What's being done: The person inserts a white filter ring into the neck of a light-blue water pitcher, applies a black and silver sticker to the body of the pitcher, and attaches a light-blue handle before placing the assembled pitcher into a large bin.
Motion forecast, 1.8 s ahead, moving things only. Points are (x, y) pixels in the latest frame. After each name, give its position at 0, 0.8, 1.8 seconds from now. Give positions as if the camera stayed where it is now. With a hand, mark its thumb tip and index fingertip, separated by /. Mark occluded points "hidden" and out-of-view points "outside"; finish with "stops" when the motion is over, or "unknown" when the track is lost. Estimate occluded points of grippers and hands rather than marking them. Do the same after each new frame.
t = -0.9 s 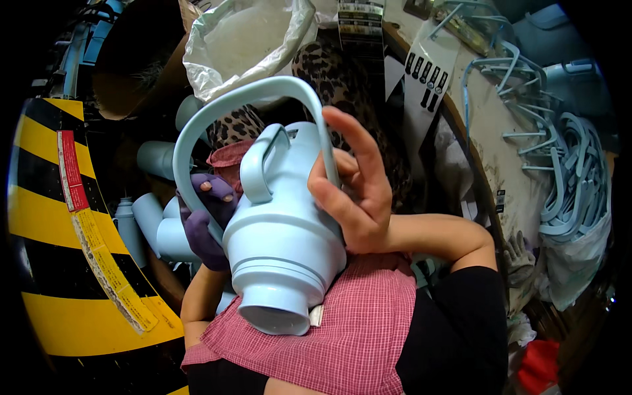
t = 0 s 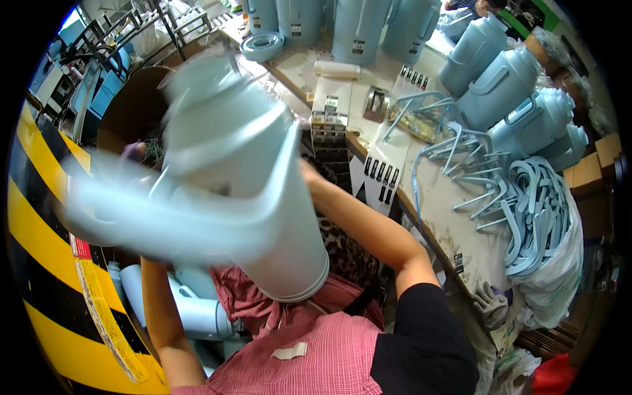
light-blue pitcher with carry handle: (252, 183) (498, 62) (205, 248)
light-blue pitcher body: (199, 317) (178, 316) (208, 206)
left hand: (165, 205)/(153, 174) (209, 287)/(210, 283) (190, 312)/(161, 306)
right hand: (274, 159)/(262, 164) (469, 58)/(474, 62) (274, 134)/(266, 138)

